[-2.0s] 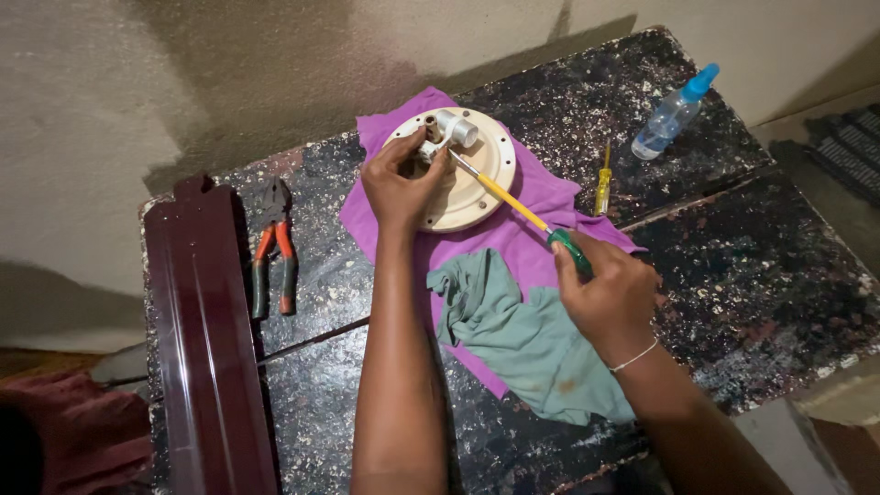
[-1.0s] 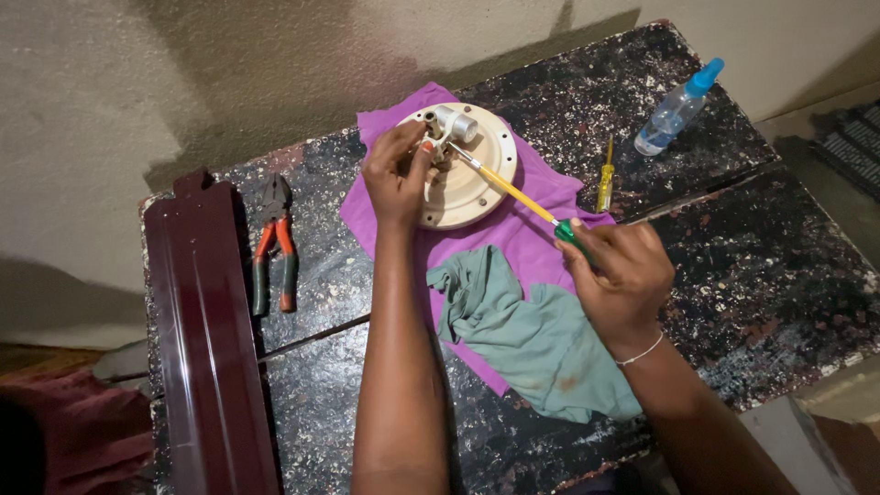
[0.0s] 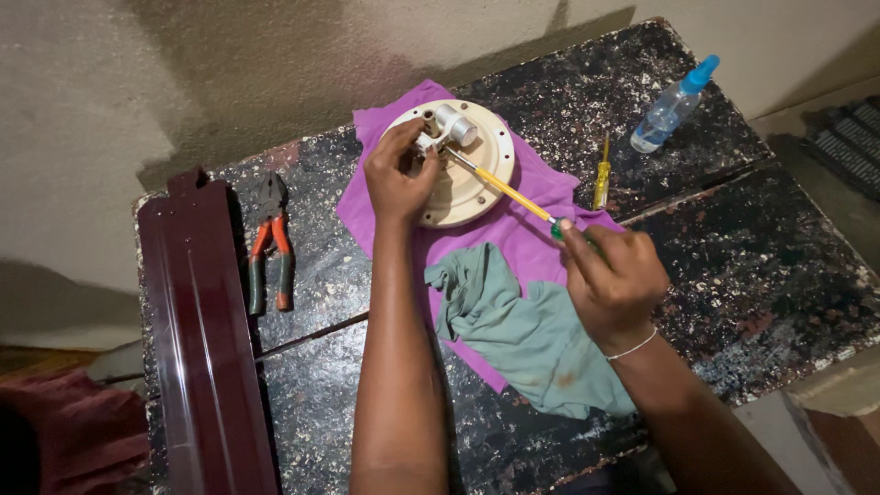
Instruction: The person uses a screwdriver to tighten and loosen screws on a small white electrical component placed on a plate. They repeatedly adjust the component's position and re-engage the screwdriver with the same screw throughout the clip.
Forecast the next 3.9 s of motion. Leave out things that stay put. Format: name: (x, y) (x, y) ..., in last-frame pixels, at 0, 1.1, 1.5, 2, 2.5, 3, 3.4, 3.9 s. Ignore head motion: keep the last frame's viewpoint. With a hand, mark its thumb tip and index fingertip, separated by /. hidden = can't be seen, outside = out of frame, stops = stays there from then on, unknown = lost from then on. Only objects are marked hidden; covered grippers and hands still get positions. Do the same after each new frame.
green-handled screwdriver with yellow shaft: (536, 210) (551, 200) (552, 203) (552, 201) (552, 202) (551, 204) stops
left hand: (428, 151)/(422, 124) (451, 146)/(427, 123) stops
right hand: (565, 242)/(562, 221) (590, 232)/(591, 211) (588, 233)/(584, 215) (590, 233)/(586, 214) (587, 232)/(583, 213) stops

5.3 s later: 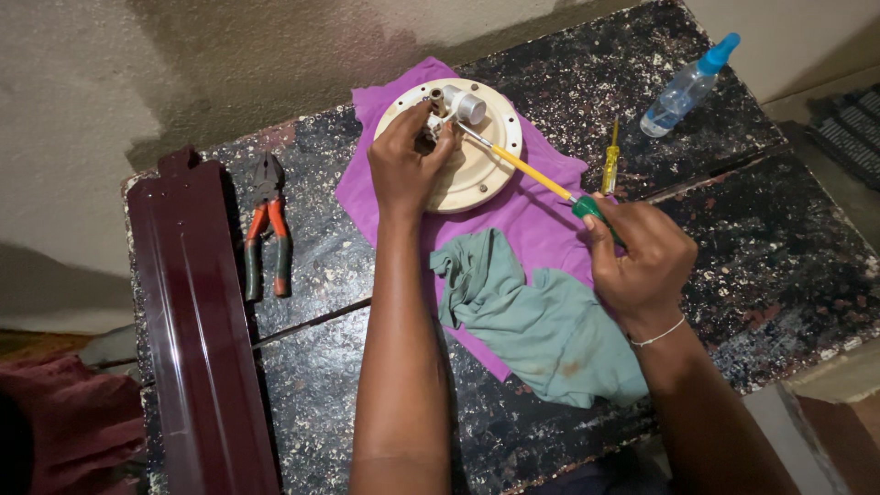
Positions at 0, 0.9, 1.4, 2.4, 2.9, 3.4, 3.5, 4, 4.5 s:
left hand: (449, 127)/(427, 103) (449, 127)/(429, 106) (448, 126)/(425, 103) (333, 73)/(322, 35) (223, 63)/(196, 30) (198, 60)/(166, 26) (200, 64)/(169, 31) (265, 103)/(236, 76) (392, 144)/(364, 115)
right hand: (591, 213)/(595, 197) (585, 213)/(590, 196) (586, 221)/(592, 199) (576, 218)/(585, 193) (583, 218)/(590, 188) (579, 219)/(587, 188) (579, 220)/(587, 189) (583, 220)/(571, 192) (575, 207)/(575, 189)

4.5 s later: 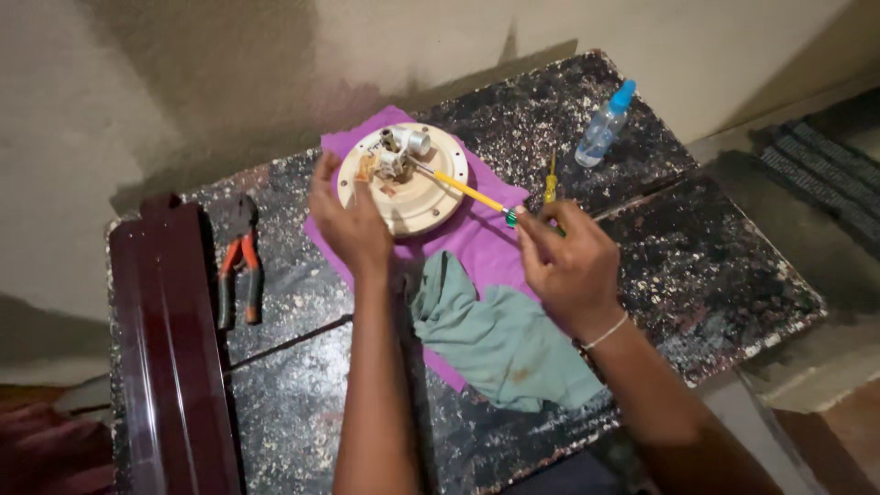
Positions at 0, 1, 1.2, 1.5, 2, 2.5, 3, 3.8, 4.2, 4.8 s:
green-handled screwdriver with yellow shaft: (491, 203) (528, 182) (522, 145) (516, 188) (498, 226) stops
left hand: (355, 179)/(330, 154) (402, 188)/(384, 164) (402, 188)/(382, 162) (388, 189)/(376, 160) (412, 204)/(407, 165) (412, 196)/(395, 174) (397, 186)/(376, 166) (405, 197)/(392, 156) (401, 199)/(387, 152) (394, 190)/(379, 154)
right hand: (517, 228)/(515, 212) (559, 193)/(567, 175) (553, 169)/(561, 161) (539, 199)/(544, 190) (488, 225)/(499, 208) (422, 165)/(422, 119) (417, 175)/(412, 145) (419, 174)/(418, 157) (413, 179)/(409, 157) (404, 179)/(405, 165)

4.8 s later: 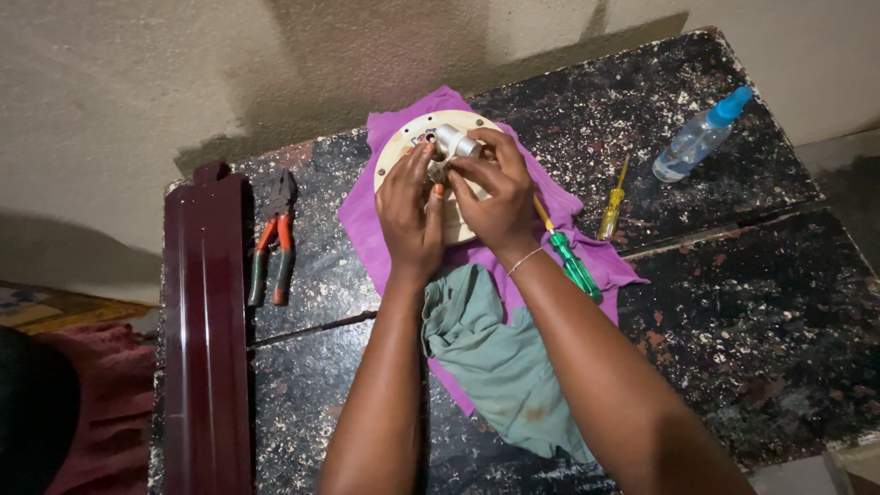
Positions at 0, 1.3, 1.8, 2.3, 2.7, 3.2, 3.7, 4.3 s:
left hand: (439, 185)/(426, 144) (429, 152)/(428, 134) (433, 155)/(429, 137) (440, 185)/(428, 146) (441, 188)/(425, 154) (430, 185)/(422, 158) (432, 182)/(425, 159) (429, 177)/(421, 158)

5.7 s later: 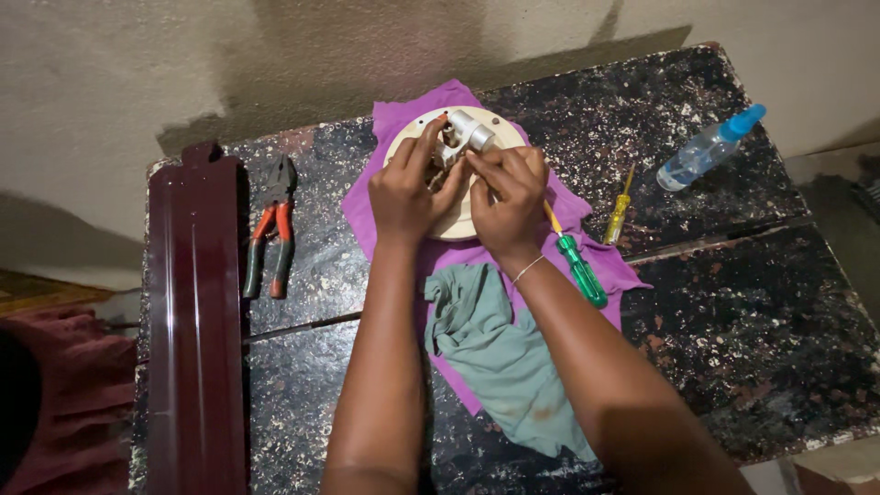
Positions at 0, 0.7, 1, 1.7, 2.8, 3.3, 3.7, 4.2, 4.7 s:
green-handled screwdriver with yellow shaft: (562, 237) (562, 237) (550, 243) (583, 234) (565, 230) (562, 230) (558, 232) stops
right hand: (476, 170)/(463, 145) (520, 206)/(526, 188) (555, 251)/(565, 217) (580, 248)/(578, 223) (561, 243)/(557, 220) (564, 242)/(555, 219) (562, 243)/(558, 219) stops

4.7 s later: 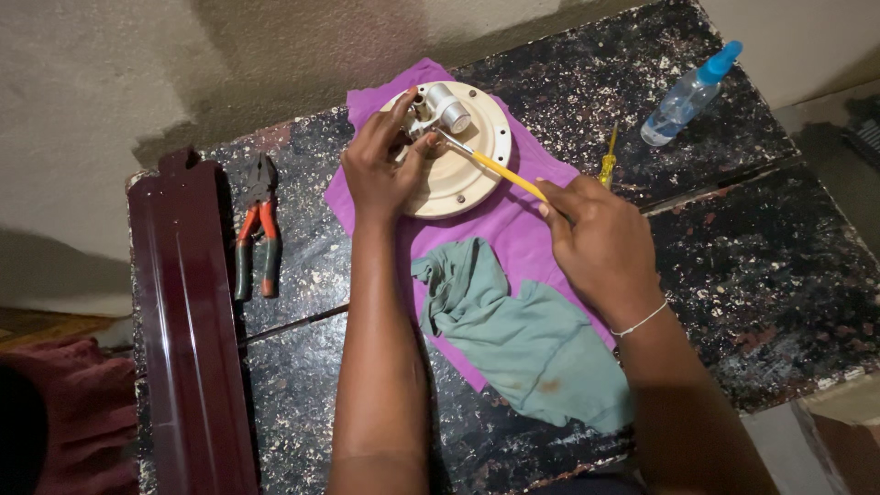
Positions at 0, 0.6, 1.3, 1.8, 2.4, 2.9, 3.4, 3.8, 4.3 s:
green-handled screwdriver with yellow shaft: (536, 191) (529, 190) (521, 199) (519, 199) (530, 202) (524, 202) (521, 204) (518, 195) (562, 174)
right hand: (545, 211)/(538, 186) (546, 216)/(532, 181) (530, 218)/(528, 187) (525, 225)/(515, 200) (526, 209)/(516, 191) (530, 213)/(530, 186) (527, 221)/(518, 179) (503, 197)/(494, 174) (555, 184)/(554, 144)

